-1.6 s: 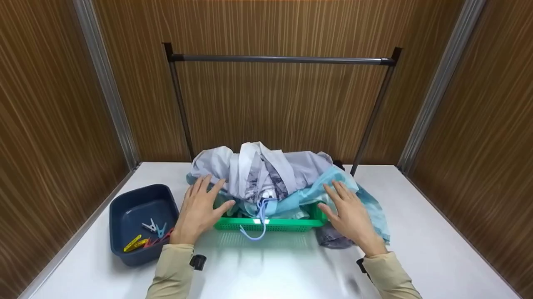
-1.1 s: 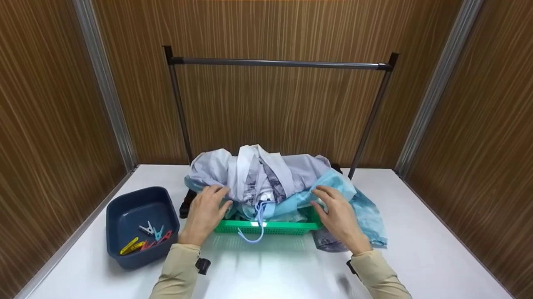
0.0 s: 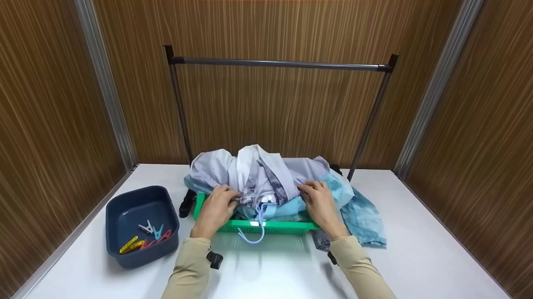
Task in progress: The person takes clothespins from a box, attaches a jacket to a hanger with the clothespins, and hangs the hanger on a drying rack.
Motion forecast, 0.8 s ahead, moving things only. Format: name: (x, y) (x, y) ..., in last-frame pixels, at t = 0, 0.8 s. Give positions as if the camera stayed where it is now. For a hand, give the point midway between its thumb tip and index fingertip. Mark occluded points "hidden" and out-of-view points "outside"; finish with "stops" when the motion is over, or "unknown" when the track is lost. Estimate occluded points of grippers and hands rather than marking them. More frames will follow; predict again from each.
left hand: (244, 197) (241, 180)
right hand: (305, 187) (317, 180)

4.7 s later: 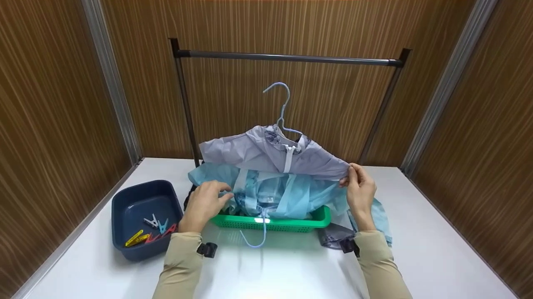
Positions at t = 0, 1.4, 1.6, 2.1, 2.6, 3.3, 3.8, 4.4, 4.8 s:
turquoise clothespin: (162, 227) (162, 227) (162, 227) hidden hidden hidden (172, 187) (192, 164) (226, 158)
left hand: (236, 192) (179, 199) (175, 208) (169, 211) (168, 211) (170, 208) (173, 184) (197, 162) (228, 154)

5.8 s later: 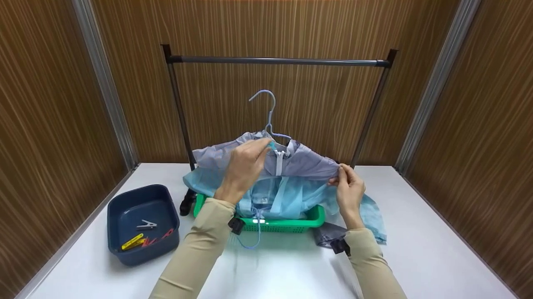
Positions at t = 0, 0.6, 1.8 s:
turquoise clothespin: (272, 146) (308, 149) hidden
left hand: (277, 143) (309, 150) (300, 142)

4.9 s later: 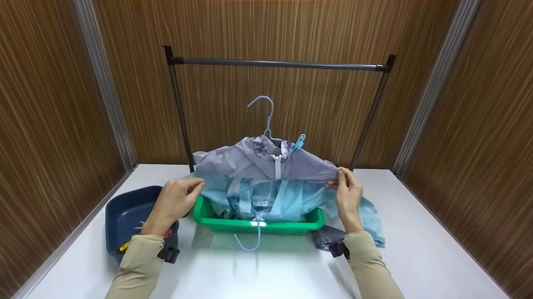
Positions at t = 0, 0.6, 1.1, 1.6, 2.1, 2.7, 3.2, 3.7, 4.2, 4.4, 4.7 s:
light gray clothespin: (142, 226) (142, 226) (142, 226) hidden hidden (160, 224) (156, 211) (151, 197) (147, 187) (155, 182) (162, 177)
left hand: (210, 183) (193, 185) (169, 205) (157, 219) (154, 222) (158, 223) (152, 214) (154, 191) (152, 183) (158, 177) (166, 172)

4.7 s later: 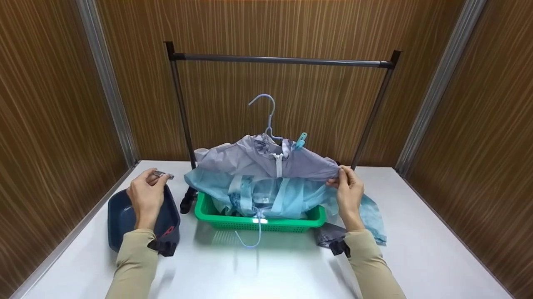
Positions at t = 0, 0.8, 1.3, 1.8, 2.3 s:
light gray clothespin: (163, 175) (189, 160) (209, 149) (225, 142) (233, 140)
left hand: (168, 169) (195, 158) (210, 147) (228, 141) (234, 136)

